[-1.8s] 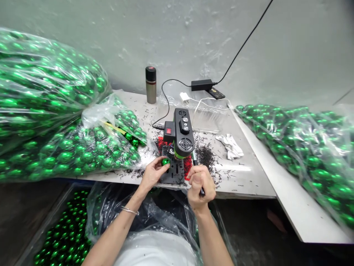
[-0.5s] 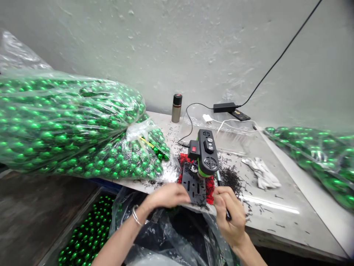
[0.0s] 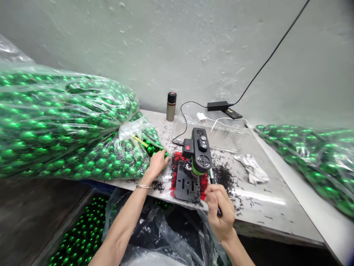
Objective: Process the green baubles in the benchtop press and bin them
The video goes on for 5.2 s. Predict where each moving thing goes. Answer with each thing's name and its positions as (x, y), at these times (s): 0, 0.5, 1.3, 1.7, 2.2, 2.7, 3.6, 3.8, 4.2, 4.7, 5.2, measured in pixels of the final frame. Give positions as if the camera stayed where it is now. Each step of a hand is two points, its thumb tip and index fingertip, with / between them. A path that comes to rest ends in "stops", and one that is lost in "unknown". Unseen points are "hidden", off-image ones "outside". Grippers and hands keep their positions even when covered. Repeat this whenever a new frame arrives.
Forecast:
press lever with black grip: (218, 211) (219, 211) (219, 212) (211, 209) (225, 211) (220, 211) (218, 211) (219, 212) (218, 212) (211, 212) (213, 211)
shiny green bauble: (166, 154) (176, 172) (190, 181) (190, 180) (187, 182) (163, 229) hidden hidden hidden hidden hidden
shiny green bauble: hidden hidden hidden hidden hidden hidden (180, 171) (185, 176) (190, 179) stops
left hand: (168, 157)/(168, 154) (176, 170)/(175, 168) (192, 186)/(191, 177) (193, 186)/(191, 177) (189, 188)/(189, 178) (158, 157)/(161, 156) (183, 172)/(181, 169) (187, 180)/(185, 174) (190, 183)/(189, 175) (192, 185)/(190, 176) (192, 185)/(190, 176)
right hand: (211, 193)/(206, 204) (211, 194)/(206, 205) (211, 196)/(205, 205) (207, 203)/(201, 205) (215, 193)/(209, 201) (213, 192)/(207, 203) (211, 193)/(206, 203) (211, 194)/(206, 203) (210, 195)/(206, 204) (207, 202)/(200, 205) (210, 199)/(204, 206)

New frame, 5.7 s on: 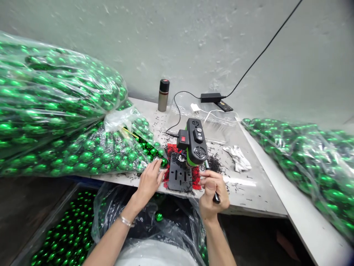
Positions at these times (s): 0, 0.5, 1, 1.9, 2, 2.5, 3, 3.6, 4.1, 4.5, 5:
press lever with black grip: (216, 197) (218, 199) (215, 199) (203, 198) (197, 196) (215, 198) (213, 199) (213, 200) (204, 199) (204, 198) (215, 199)
shiny green bauble: (164, 163) (173, 167) (183, 172) (184, 170) (184, 172) (167, 181) (147, 208) hidden hidden hidden hidden
shiny green bauble: hidden (162, 155) (162, 155) (162, 155) (162, 155) (162, 155) (164, 155) (181, 171) (184, 172) (184, 171) (170, 195)
left hand: (165, 170)/(164, 161) (174, 165)/(174, 161) (184, 176)/(181, 169) (184, 175)/(183, 168) (184, 175)/(183, 168) (173, 181)/(171, 168) (164, 158)/(165, 152) (181, 174)/(180, 166) (184, 175)/(183, 168) (184, 175)/(183, 167) (168, 191)/(169, 178)
right hand: (208, 180)/(200, 184) (210, 181)/(201, 184) (209, 183)/(200, 186) (199, 190)/(192, 191) (197, 189)/(191, 191) (209, 179)/(202, 189) (207, 182)/(200, 190) (206, 183)/(200, 190) (202, 190)/(194, 193) (201, 189)/(194, 192) (209, 180)/(202, 190)

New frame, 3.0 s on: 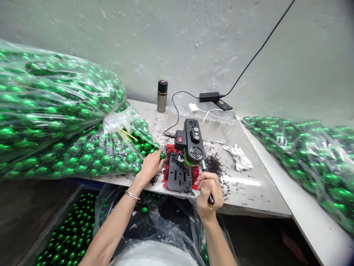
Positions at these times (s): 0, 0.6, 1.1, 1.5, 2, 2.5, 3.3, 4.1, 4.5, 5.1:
press lever with black grip: (211, 199) (211, 199) (202, 199) (202, 198) (212, 199) (210, 199) (208, 199) (201, 198) (196, 196) (210, 196)
shiny green bauble: (163, 155) (180, 171) (182, 172) (182, 171) (168, 195) (158, 213) hidden hidden hidden hidden
shiny green bauble: hidden (155, 154) (155, 154) (155, 154) (155, 154) (160, 151) (178, 170) (182, 172) (182, 174) (167, 215)
left hand: (163, 159)/(164, 152) (180, 174)/(180, 166) (183, 175)/(182, 168) (183, 175)/(182, 168) (167, 192)/(167, 178) (160, 154)/(159, 149) (179, 173)/(178, 165) (184, 174)/(182, 168) (184, 173)/(182, 167) (165, 184)/(164, 172)
right hand: (205, 181)/(198, 190) (203, 183)/(197, 190) (200, 189)/(193, 193) (199, 189)/(192, 192) (206, 180)/(199, 190) (204, 181)/(198, 192) (202, 183)/(197, 192) (199, 189)/(192, 191) (194, 188)/(189, 190) (205, 178)/(196, 186)

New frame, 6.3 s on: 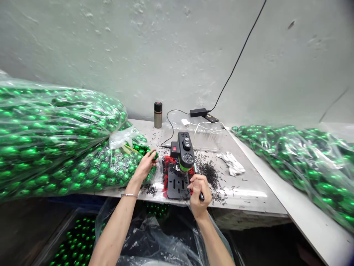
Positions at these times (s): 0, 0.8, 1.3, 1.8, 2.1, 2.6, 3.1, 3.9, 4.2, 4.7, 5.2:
press lever with black grip: (201, 196) (201, 196) (197, 199) (193, 198) (204, 192) (202, 194) (202, 195) (201, 197) (201, 197) (201, 200) (199, 202)
shiny green bauble: (155, 155) (178, 180) (179, 180) (179, 180) (178, 182) (147, 206) hidden hidden hidden hidden hidden
shiny green bauble: hidden hidden hidden hidden hidden hidden (162, 169) (178, 179) (179, 180) stops
left hand: (156, 154)/(157, 151) (179, 183)/(178, 175) (182, 183)/(180, 176) (181, 183)/(180, 176) (181, 185)/(179, 178) (155, 164)/(156, 163) (163, 167)/(163, 166) (179, 182)/(178, 176) (180, 182)/(179, 176) stops
right hand: (196, 182)/(190, 189) (196, 182)/(190, 189) (194, 189)/(189, 193) (191, 191)/(187, 194) (198, 179)/(193, 185) (197, 181)/(191, 187) (197, 182)/(190, 188) (196, 184)/(191, 190) (196, 184)/(190, 189) (196, 189)/(190, 194) (197, 195)/(191, 199)

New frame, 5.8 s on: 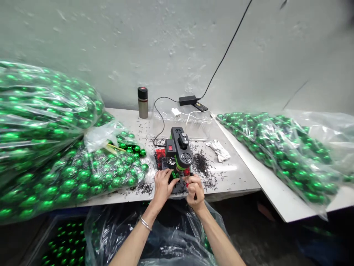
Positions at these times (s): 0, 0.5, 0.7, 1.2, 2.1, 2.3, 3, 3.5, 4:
press lever with black grip: (195, 195) (206, 190) (204, 190) (203, 191) (203, 192) (203, 192) (201, 193) (196, 194) (206, 189)
shiny green bauble: (175, 175) (167, 197) (161, 228) hidden hidden hidden hidden hidden hidden
left hand: (176, 177)/(174, 171) (169, 203)/(168, 191) (161, 206)/(160, 193) (146, 155)/(146, 154) (174, 177)/(171, 170) (173, 177)/(172, 170) (175, 177)/(174, 171) (176, 177)/(175, 171) (174, 183)/(172, 176)
right hand: (191, 187)/(186, 191) (198, 176)/(193, 185) (197, 178)/(192, 186) (196, 179)/(190, 186) (197, 179)/(191, 186) (197, 179)/(190, 187) (196, 182)/(190, 189) (192, 188)/(187, 190) (198, 178)/(192, 185)

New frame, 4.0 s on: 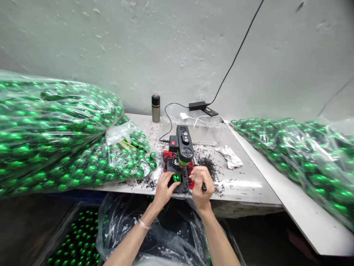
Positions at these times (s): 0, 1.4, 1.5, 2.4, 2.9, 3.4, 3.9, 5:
press lever with black grip: (204, 186) (199, 189) (200, 190) (199, 191) (196, 193) (204, 187) (199, 190) (199, 190)
shiny green bauble: hidden (155, 160) (160, 165) (179, 174) (180, 173) (175, 179) (150, 213) hidden
shiny green bauble: hidden hidden hidden (157, 164) (157, 164) (157, 164) (159, 163) (174, 176)
left hand: (177, 183)/(176, 176) (155, 160)/(154, 154) (157, 162)/(159, 158) (179, 176)/(178, 170) (180, 177)/(180, 172) (176, 186)/(175, 176) (160, 165)/(160, 160) (177, 179)/(175, 172)
right hand: (196, 174)/(191, 181) (195, 176)/(189, 183) (195, 176)/(189, 184) (194, 179)/(189, 185) (193, 185)/(187, 188) (196, 175)/(191, 182) (195, 177)/(189, 185) (194, 177)/(189, 184)

